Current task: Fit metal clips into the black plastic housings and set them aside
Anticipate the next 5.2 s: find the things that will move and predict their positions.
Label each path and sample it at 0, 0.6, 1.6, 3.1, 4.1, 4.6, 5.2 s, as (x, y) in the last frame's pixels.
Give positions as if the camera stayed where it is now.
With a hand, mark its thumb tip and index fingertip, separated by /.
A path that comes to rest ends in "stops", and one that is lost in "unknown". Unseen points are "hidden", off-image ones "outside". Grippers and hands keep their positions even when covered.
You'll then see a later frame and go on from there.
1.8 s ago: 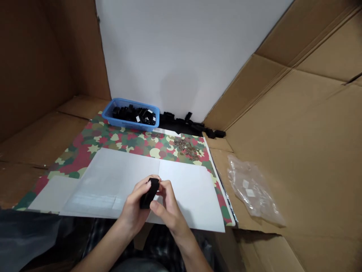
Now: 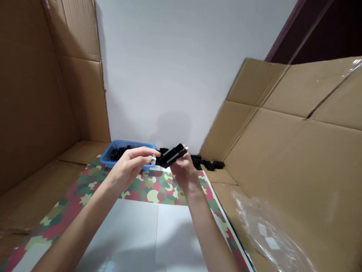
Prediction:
black plastic housing: (172, 156) (182, 160) (180, 166) (171, 182) (177, 178) (184, 163) (174, 223)
small metal clip: (154, 160) (153, 164) (166, 170) hidden (167, 172) hidden hidden
left hand: (154, 158)/(158, 155) (159, 158)/(155, 165) (165, 168)/(161, 167) (165, 184)/(174, 180) (166, 181)/(163, 182) (165, 217)/(161, 207) outside/(162, 271)
right hand: (175, 160)/(180, 157) (182, 163)/(188, 157) (180, 174)/(186, 164) (165, 182)/(170, 180) (172, 179)/(173, 177) (179, 156)/(182, 149) (169, 218)/(172, 216)

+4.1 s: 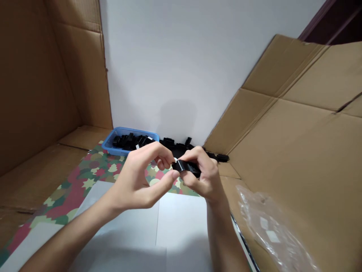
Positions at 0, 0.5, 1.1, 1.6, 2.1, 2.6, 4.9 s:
black plastic housing: (187, 168) (192, 152) (175, 211) (176, 204) (175, 234) (175, 233) hidden
small white label: hidden hidden hidden (154, 226) (172, 237) (172, 236) hidden
left hand: (175, 171)/(172, 171) (169, 207)/(165, 196) outside/(162, 254) (152, 229)/(147, 234) (168, 240)/(166, 245) (169, 239)/(168, 244) (137, 201)/(143, 199)
right hand: (180, 168)/(182, 166) (188, 144)/(190, 137) (171, 206)/(173, 204) (178, 194)/(174, 200) (183, 221)/(171, 219) (180, 220)/(171, 221) (154, 176)/(157, 177)

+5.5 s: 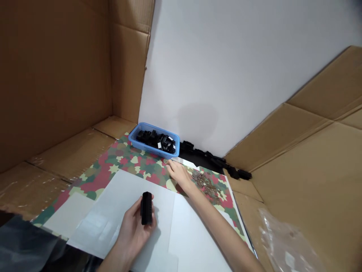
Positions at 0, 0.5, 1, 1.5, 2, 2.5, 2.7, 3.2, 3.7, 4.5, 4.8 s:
black plastic housing: (147, 209) (146, 212) (161, 215) (159, 221) (162, 233) (163, 243) (164, 247) (163, 253) (174, 268) (173, 254) (173, 255)
left hand: (145, 200)/(150, 196) (145, 202)/(152, 200) (158, 205)/(162, 204) (160, 205)/(166, 210) (175, 231)/(171, 219) (165, 247)/(163, 227) (164, 256)/(162, 235) (171, 271)/(159, 239) (153, 239)/(173, 253) (186, 258)/(177, 266) (187, 258)/(178, 266)
right hand: (166, 167)/(163, 169) (176, 166)/(174, 170) (207, 181)/(210, 181) (211, 181)/(208, 182) (203, 197)/(202, 202) (180, 249)/(180, 231) (177, 254)/(174, 232) (177, 249)/(173, 228) (182, 264)/(183, 256) (185, 259)/(184, 257) (186, 259)/(184, 258)

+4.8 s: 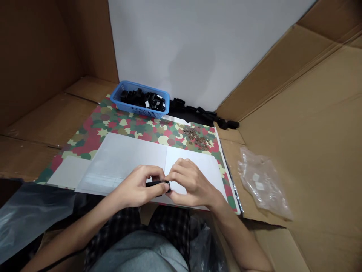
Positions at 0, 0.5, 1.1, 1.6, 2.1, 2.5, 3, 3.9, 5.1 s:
black plastic housing: (158, 185) (155, 181) (155, 183) (151, 184) (128, 178) (119, 173) (135, 172) (139, 179) (147, 188)
small metal clip: hidden hidden hidden hidden hidden hidden (163, 168) (153, 175) hidden
left hand: (168, 184)/(162, 190) (167, 179)/(164, 186) (166, 181)/(163, 187) (158, 169)/(159, 180) (124, 171)/(130, 168) (112, 168)/(119, 163) (137, 175)/(136, 169) (144, 182)/(140, 176) (155, 187)/(149, 193)
right hand: (169, 186)/(167, 185) (166, 184)/(168, 182) (171, 182)/(172, 186) (156, 172)/(159, 171) (163, 124)/(164, 124) (166, 128)/(168, 129) (162, 166)/(166, 171) (148, 169)/(159, 179) (158, 191)/(155, 187)

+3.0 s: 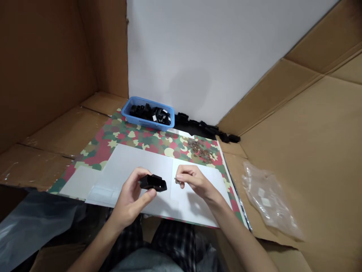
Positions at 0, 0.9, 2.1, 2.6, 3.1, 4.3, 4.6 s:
black plastic housing: (153, 183) (157, 189) (162, 199) (161, 199) (161, 194) (169, 193) (175, 202)
small metal clip: (176, 180) (167, 186) hidden hidden hidden hidden hidden
left hand: (155, 186)/(153, 180) (162, 193)/(158, 187) (170, 199)/(165, 205) (172, 201)/(168, 206) (170, 194)/(169, 201) (174, 188)/(176, 195) (177, 186)/(185, 186)
right hand: (176, 178)/(178, 183) (163, 180)/(172, 191) (172, 203)/(169, 199) (173, 205)/(169, 202) (173, 198)/(171, 192) (181, 194)/(180, 192) (180, 206)/(175, 194)

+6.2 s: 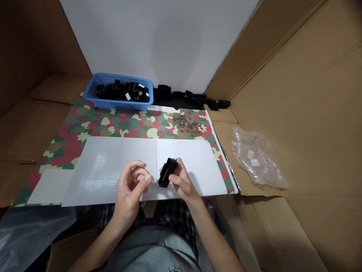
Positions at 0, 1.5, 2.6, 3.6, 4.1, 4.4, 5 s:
black plastic housing: (167, 172) (178, 185) (177, 186) (134, 102) (93, 100) stops
small white label: (153, 179) (174, 189) (174, 188) (132, 100) (93, 101) stops
left hand: (150, 173)/(145, 169) (170, 190)/(160, 187) (169, 190)/(159, 181) (120, 180)/(127, 171) unknown
right hand: (169, 174)/(172, 168) (180, 185)/(177, 173) (179, 184)/(177, 174) (124, 93)/(131, 95) (188, 99)/(191, 96) (187, 103)/(189, 99) (158, 119)/(162, 119)

